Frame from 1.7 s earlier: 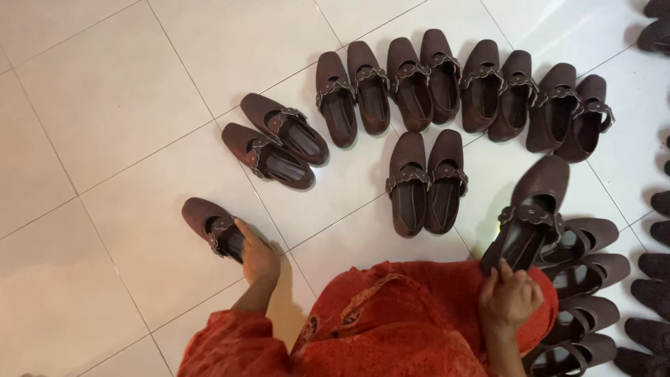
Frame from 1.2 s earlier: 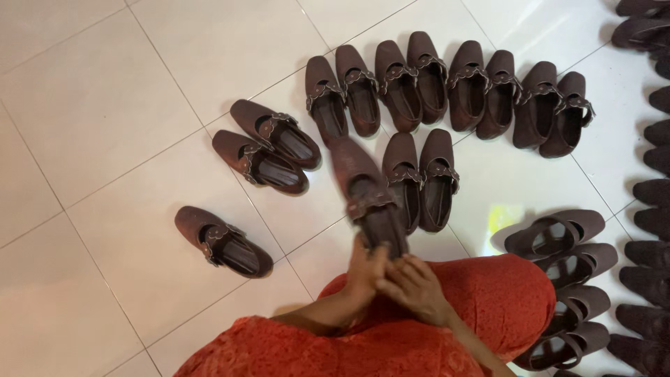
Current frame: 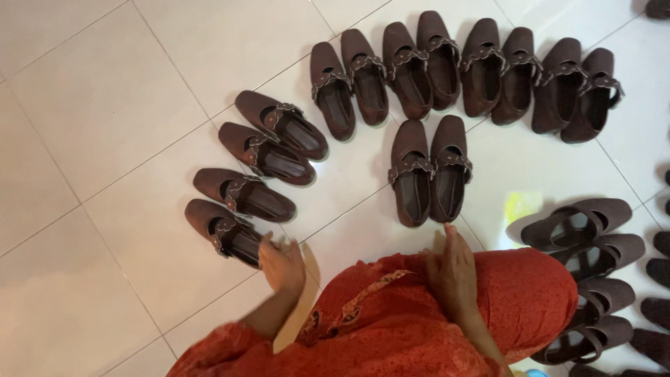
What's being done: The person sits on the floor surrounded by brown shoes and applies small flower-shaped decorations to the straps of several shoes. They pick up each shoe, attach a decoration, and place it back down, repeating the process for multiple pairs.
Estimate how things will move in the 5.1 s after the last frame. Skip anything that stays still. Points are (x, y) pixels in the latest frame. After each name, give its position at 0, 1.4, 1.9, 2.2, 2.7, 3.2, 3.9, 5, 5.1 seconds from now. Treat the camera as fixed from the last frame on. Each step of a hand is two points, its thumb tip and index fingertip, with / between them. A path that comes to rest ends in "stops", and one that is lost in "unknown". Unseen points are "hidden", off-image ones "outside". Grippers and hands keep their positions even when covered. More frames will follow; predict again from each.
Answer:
pair of brown shoes with flower-trimmed straps: (430, 171) (430, 171) (431, 165) (432, 173) (500, 112) (507, 128) (488, 142) (379, 174) (421, 179)
left hand: (295, 241)/(269, 234) (403, 189)/(393, 179) (432, 163)/(402, 161) (430, 174)/(406, 175) (496, 108)/(499, 112) (509, 111)/(505, 112) (484, 130)/(477, 131) (384, 191)/(338, 168) (421, 215)/(411, 169)
right hand: (426, 252)/(451, 225) (441, 266)/(470, 252) (445, 266)/(484, 251) (446, 262)/(489, 253) (459, 263)/(510, 261) (463, 260)/(521, 265) (462, 260)/(519, 264) (452, 280)/(485, 274) (473, 313)/(505, 314)

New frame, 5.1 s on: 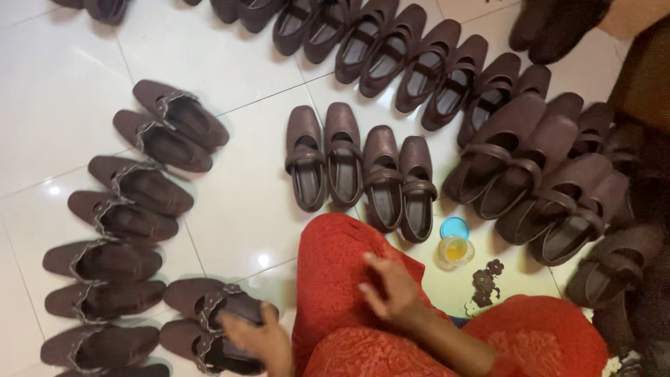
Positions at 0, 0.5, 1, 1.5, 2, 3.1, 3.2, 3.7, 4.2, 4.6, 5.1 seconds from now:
brown Mary Jane shoe: (305, 157) (300, 154) (289, 139) (312, 143) stops
brown Mary Jane shoe: (343, 154) (339, 156) (323, 147) (345, 146) stops
brown flower decoration with white back: hidden hidden hidden hidden hidden (424, 236) (424, 236) (423, 254) (424, 248) (451, 261) (452, 267)
left hand: (266, 298)/(213, 305) (337, 173)/(307, 168) (309, 159)/(296, 157) (356, 213)/(352, 188) (430, 269)/(436, 258) (428, 234)/(422, 210) (427, 235)/(422, 211) (426, 250)/(432, 231) (425, 248)/(420, 217) (445, 264)/(439, 226) (440, 269)/(433, 224)
right hand: (366, 286)/(372, 259) (446, 313)/(479, 287) (461, 279)/(501, 262) (466, 280)/(472, 246) (455, 274)/(490, 244) (429, 251)/(446, 233) (431, 250)/(449, 235) (433, 267)/(447, 255) (454, 267)/(451, 266) (478, 285)/(469, 269) (477, 291)/(475, 276)

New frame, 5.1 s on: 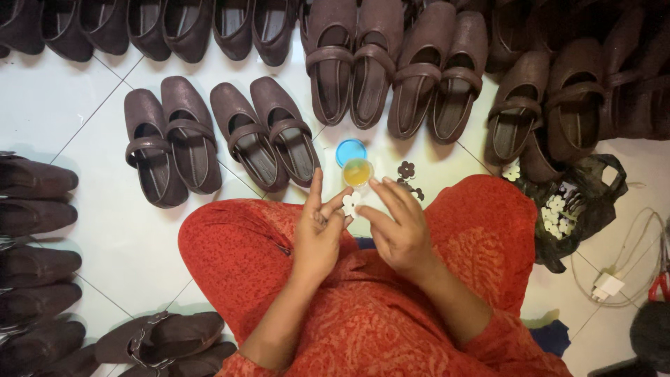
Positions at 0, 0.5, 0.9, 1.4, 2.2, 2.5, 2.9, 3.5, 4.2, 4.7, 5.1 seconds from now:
brown Mary Jane shoe: (153, 148) (153, 148) (153, 148) (153, 148) (144, 150) (158, 200) (237, 240) stops
brown flower decoration with white back: (352, 204) (353, 209) (358, 219) (363, 201) (356, 204) (327, 228) (265, 279) (250, 262) (245, 256) stops
left hand: (339, 212)/(316, 171) (337, 212)/(316, 175) (344, 216)/(333, 185) (210, 133)/(193, 133) (143, 136)/(114, 139) (144, 225)/(133, 214) (215, 264)/(214, 243) (201, 257)/(207, 231) (242, 269)/(201, 229) (240, 262)/(191, 226) (240, 263)/(185, 230)
right hand: (374, 218)/(360, 205) (391, 213)/(378, 202) (370, 216)/(381, 177) (377, 203)/(395, 161) (371, 207)/(382, 168) (340, 227)/(339, 177) (272, 277)/(250, 235) (257, 259)/(233, 227) (251, 258)/(228, 227) (243, 261)/(220, 234) (242, 261)/(218, 235)

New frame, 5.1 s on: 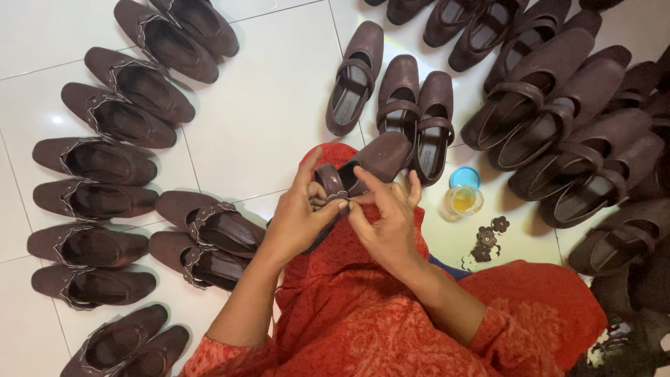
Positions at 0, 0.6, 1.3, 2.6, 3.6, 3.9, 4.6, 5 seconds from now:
brown Mary Jane shoe: (354, 183) (357, 179) (355, 174) (332, 188) stops
brown flower decoration with white back: (339, 201) (345, 199) (344, 194) hidden (329, 161) stops
brown flower decoration with white back: hidden hidden hidden hidden hidden (456, 242) (423, 209) (423, 206)
left hand: (344, 205)/(315, 148) (344, 205)/(325, 152) (345, 199)/(329, 154) (324, 177)/(322, 164) (418, 262)/(424, 252) (455, 244)/(454, 220) (430, 203)/(431, 194) (428, 202)/(429, 191)
right hand: (352, 204)/(356, 171) (349, 212)/(369, 179) (346, 207)/(385, 173) (457, 201)/(506, 169) (484, 241)/(508, 204) (465, 244)/(506, 219) (436, 203)/(455, 189) (437, 219)/(457, 211)

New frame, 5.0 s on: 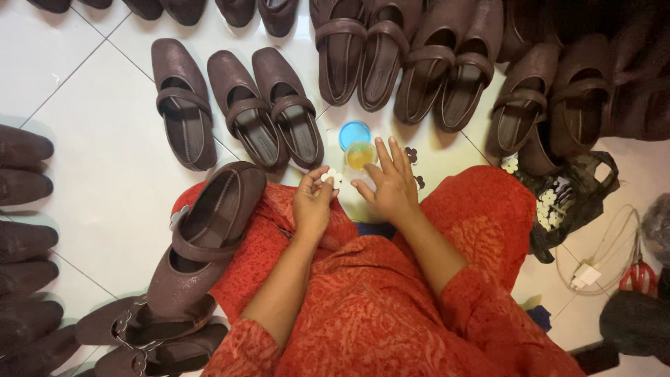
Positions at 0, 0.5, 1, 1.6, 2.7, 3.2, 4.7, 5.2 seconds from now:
brown Mary Jane shoe: (207, 239) (207, 239) (207, 239) (207, 239) (207, 239) (207, 239) (230, 224) (232, 224)
brown flower decoration with white back: (332, 178) (330, 176) (343, 192) (339, 205) (336, 210) (315, 239) (252, 232) (248, 233)
left hand: (333, 172)/(330, 160) (329, 170)/(328, 157) (335, 194)/(331, 171) (328, 214)/(315, 177) (322, 216)/(305, 179) (310, 237)/(303, 201) (272, 244)/(251, 232) (261, 237)/(251, 235)
right hand: (352, 182)/(366, 163) (352, 188)/(367, 172) (370, 205)/(357, 195) (362, 219)/(345, 206) (367, 218)/(350, 204) (333, 231)/(327, 182) (273, 218)/(250, 179) (270, 220)/(249, 182)

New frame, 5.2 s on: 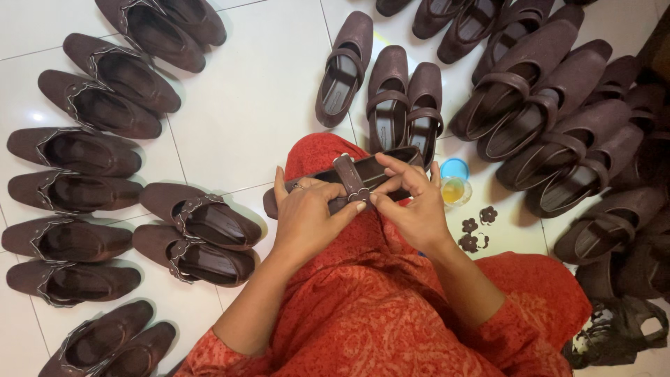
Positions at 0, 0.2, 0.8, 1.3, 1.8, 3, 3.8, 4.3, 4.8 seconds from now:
brown Mary Jane shoe: (345, 182) (346, 183) (347, 193) (349, 194) (349, 195) (323, 183) stops
brown flower decoration with white back: (359, 197) (358, 197) (364, 216) (364, 217) (368, 222) (360, 208) stops
brown flower decoration with white back: hidden hidden hidden hidden hidden hidden (468, 240) (419, 215) (412, 207)
left hand: (363, 207)/(349, 201) (361, 207)/(347, 203) (360, 225)/(346, 222) (359, 224)/(347, 224) (360, 234)/(346, 224) (338, 216)/(314, 202) (436, 237)/(436, 232) (428, 218)/(422, 216) (416, 207)/(416, 203)
right hand: (373, 198)/(377, 158) (373, 198)/(376, 160) (365, 224)/(371, 173) (365, 222)/(377, 170) (367, 230)/(378, 174) (478, 238)/(495, 202) (478, 237)/(495, 208) (453, 218)/(476, 196) (423, 204)/(441, 188)

